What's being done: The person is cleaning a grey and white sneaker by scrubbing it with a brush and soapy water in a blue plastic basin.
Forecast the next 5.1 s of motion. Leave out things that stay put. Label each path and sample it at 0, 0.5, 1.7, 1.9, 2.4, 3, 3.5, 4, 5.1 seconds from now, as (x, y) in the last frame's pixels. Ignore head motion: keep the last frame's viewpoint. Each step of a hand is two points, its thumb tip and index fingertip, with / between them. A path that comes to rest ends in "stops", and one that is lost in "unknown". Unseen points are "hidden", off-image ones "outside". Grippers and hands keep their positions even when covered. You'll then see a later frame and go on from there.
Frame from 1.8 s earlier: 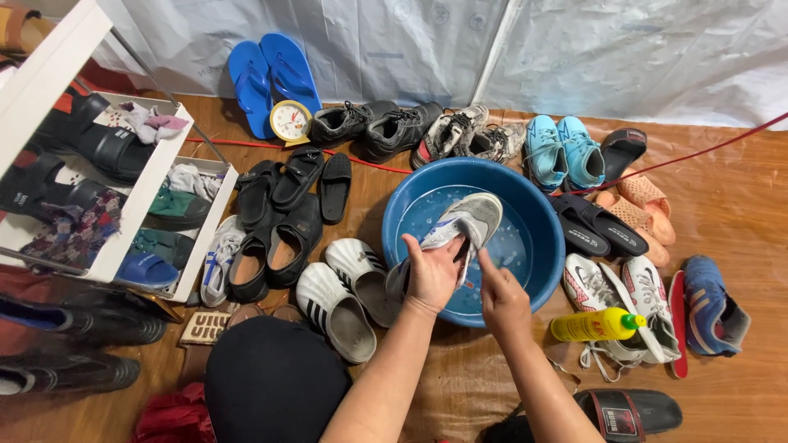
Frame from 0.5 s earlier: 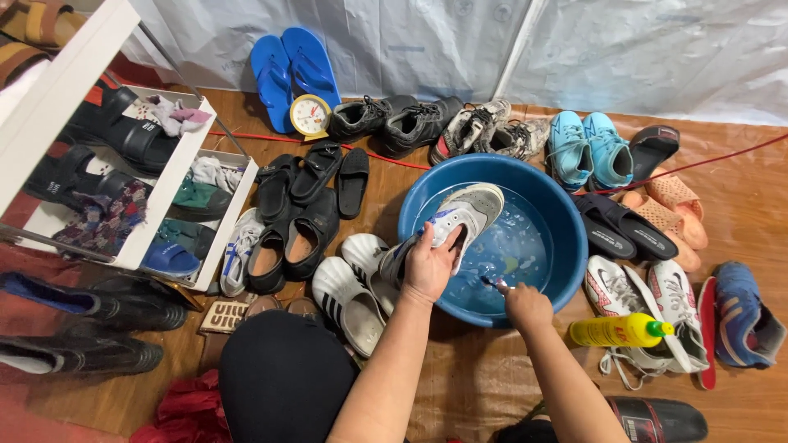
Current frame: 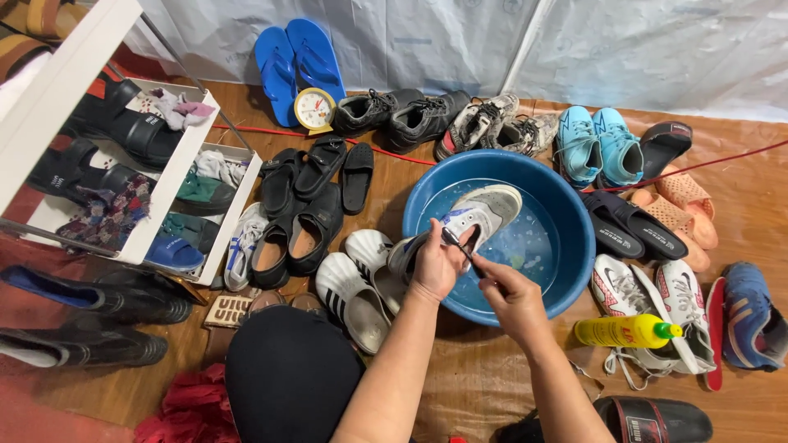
grey and white sneaker with blue stripes: (462, 226) (466, 227) (463, 232) (475, 232) (473, 226) (480, 243) (443, 246) (452, 245) (463, 244)
black toothbrush: (464, 251) (470, 255) (499, 221) (517, 237) (515, 241) (515, 244) (499, 284) (487, 235) (506, 230)
left hand: (424, 210)/(468, 214) (418, 212)/(468, 218) (436, 218)/(470, 214) (427, 217)/(462, 213) (417, 214)/(463, 212) (441, 223)/(469, 222) (415, 222)/(424, 230) (423, 223)/(433, 230) (421, 229)/(442, 228)
right hand: (490, 280)/(481, 258) (493, 282)/(484, 259) (508, 257)/(500, 237) (526, 266)/(522, 245) (527, 269)/(521, 245) (518, 273)/(522, 249) (510, 282)/(510, 286) (495, 263)/(492, 239) (511, 260)/(509, 239)

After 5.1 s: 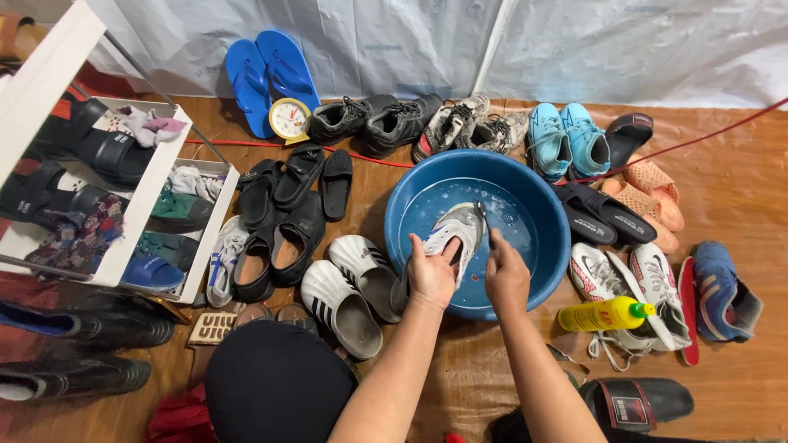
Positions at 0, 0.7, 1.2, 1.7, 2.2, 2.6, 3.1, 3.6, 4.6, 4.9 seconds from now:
grey and white sneaker with blue stripes: (446, 244) (450, 248) (442, 241) (451, 240) (454, 242) (454, 241) (452, 237) (487, 247) (489, 252) (471, 253)
black toothbrush: (486, 228) (498, 223) (481, 231) (490, 231) (495, 240) (490, 255) (487, 262) (542, 238) (543, 235) (505, 252)
left hand: (403, 230)/(425, 229) (436, 232)/(459, 238) (445, 233)/(462, 244) (426, 229)/(447, 230) (409, 226)/(444, 227) (399, 234)/(448, 228) (397, 235)/(448, 226) (469, 240)/(486, 247) (488, 255)/(501, 241) (432, 232)/(467, 227)
right hand: (493, 257)/(490, 236) (501, 255)/(496, 234) (495, 260)/(491, 236) (498, 258)/(492, 236) (505, 266)/(501, 243) (494, 285)/(495, 261) (491, 288)/(493, 266) (519, 246)/(520, 255) (518, 250)/(519, 262) (517, 267)/(515, 251)

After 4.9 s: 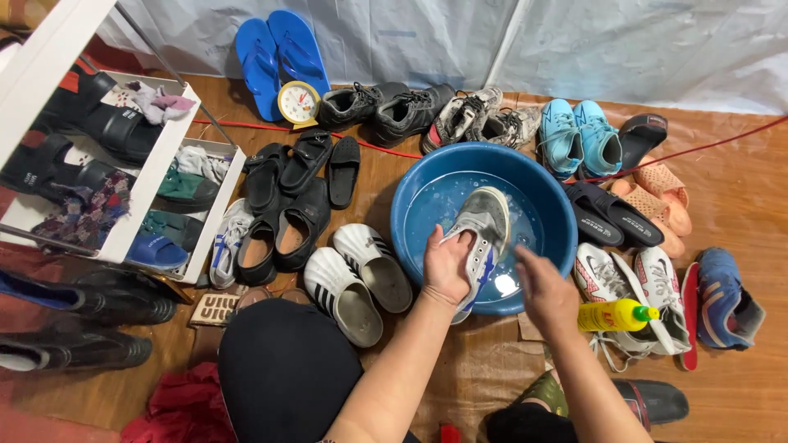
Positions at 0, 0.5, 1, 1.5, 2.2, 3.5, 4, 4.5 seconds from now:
grey and white sneaker with blue stripes: (478, 246) (464, 240) (446, 228) (445, 224) (469, 243) (450, 252) (449, 257) (468, 259)
black toothbrush: (512, 246) (503, 248) (494, 247) (484, 267) (498, 208) (491, 247) (510, 252) (519, 229)
left hand: (439, 224)/(474, 219) (422, 219)/(456, 216) (405, 210)/(444, 203) (410, 208)/(452, 201) (421, 219)/(476, 219) (472, 288)/(475, 267) (454, 268)/(469, 251) (506, 302)/(488, 271)
right hand: (524, 261)/(522, 245) (509, 263)/(511, 250) (502, 264)/(504, 251) (498, 271)/(493, 269) (508, 233)/(506, 213) (502, 272)/(497, 251) (514, 276)/(509, 255) (525, 272)/(531, 235)

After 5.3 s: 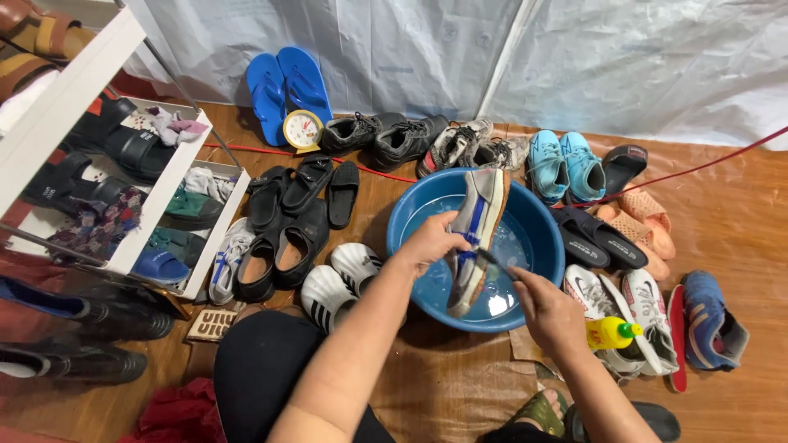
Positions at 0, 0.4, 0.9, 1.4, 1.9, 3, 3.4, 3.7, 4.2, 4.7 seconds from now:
grey and white sneaker with blue stripes: (477, 240) (479, 248) (487, 242) (484, 245) (446, 253) (473, 260) (480, 263) stops
black toothbrush: (496, 263) (501, 255) (516, 241) (495, 234) hidden (583, 185) (518, 170) (520, 168) (518, 151) (514, 159)
yellow dish soap bottle with green cap: (605, 333) (605, 333) (605, 333) (605, 333) (605, 333) (610, 204) (601, 169) (602, 168) (610, 156) (607, 160)
left hand: (470, 251)/(473, 220) (470, 254)/(476, 221) (481, 257)/(489, 222) (479, 254)/(485, 219) (449, 258)/(453, 229) (468, 248)/(479, 234) (478, 245)/(490, 230) (477, 245)/(489, 227) (474, 241)/(487, 225) (480, 243)/(494, 227)
right hand: (518, 284)/(514, 267) (532, 265)/(523, 252) (526, 250)/(523, 240) (511, 241)/(510, 237) (668, 304)/(660, 306) (579, 237)/(575, 186) (571, 199)/(553, 179) (571, 196)/(553, 178) (581, 181)/(560, 162) (578, 180)/(562, 167)

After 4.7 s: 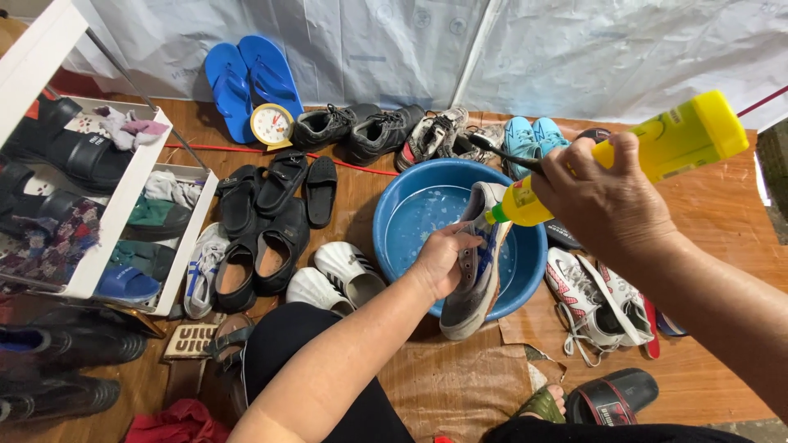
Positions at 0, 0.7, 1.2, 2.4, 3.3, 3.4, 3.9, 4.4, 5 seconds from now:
grey and white sneaker with blue stripes: (478, 260) (478, 261) (477, 261) (481, 262) (481, 262) (481, 262) (479, 258) (480, 243) (475, 258)
black toothbrush: (510, 156) (511, 160) (523, 157) (535, 155) (544, 152) (550, 152) (588, 145) (543, 184) (575, 138)
yellow dish soap bottle with green cap: (622, 160) (618, 168) (620, 170) (620, 177) (632, 173) (635, 175) (589, 215) (544, 236) (644, 176)
left hand: (476, 242)/(487, 225) (477, 245)/(486, 226) (475, 243)/(485, 224) (480, 243)/(491, 226) (480, 243)/(491, 225) (480, 243)/(492, 226) (483, 246)/(486, 205) (500, 244)/(499, 224) (478, 244)/(473, 213)
right hand: (575, 176)/(560, 163) (569, 188)/(555, 172) (575, 192)/(555, 173) (578, 199)/(561, 172) (592, 196)/(575, 169) (593, 203)/(577, 170) (600, 248)/(582, 188) (559, 268)/(542, 217) (599, 218)/(585, 163)

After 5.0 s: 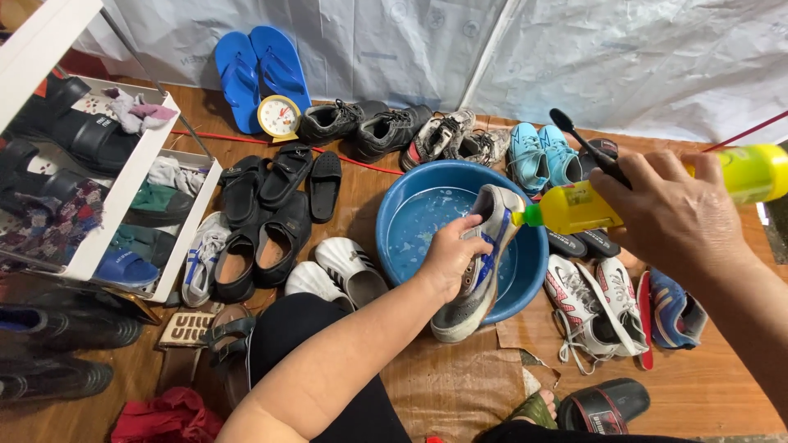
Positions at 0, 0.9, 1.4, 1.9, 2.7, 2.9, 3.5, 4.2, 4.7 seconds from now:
grey and white sneaker with blue stripes: (481, 262) (485, 269) (486, 262) (472, 256) (456, 252) (452, 247) (454, 258) (443, 256) (449, 259)
black toothbrush: (589, 148) (568, 141) (591, 147) (576, 276) (567, 340) (684, 349) (476, 240) (472, 230) (473, 213)
yellow dish soap bottle with green cap: (659, 188) (666, 162) (645, 199) (568, 259) (575, 318) (582, 315) stops
left hand: (485, 248)/(481, 217) (490, 253)/(500, 226) (490, 243)/(499, 213) (472, 254)/(476, 219) (454, 249)/(455, 223) (449, 247)/(456, 218) (443, 254)/(455, 221) (439, 257)/(448, 211) (441, 257)/(446, 210)
right hand: (608, 228)/(598, 173) (636, 195)/(597, 161) (599, 227)/(594, 172) (543, 269)/(575, 258) (550, 327)/(582, 327) (624, 330)/(642, 322) (494, 266)/(488, 249) (489, 255)/(481, 236) (485, 243)/(477, 223)

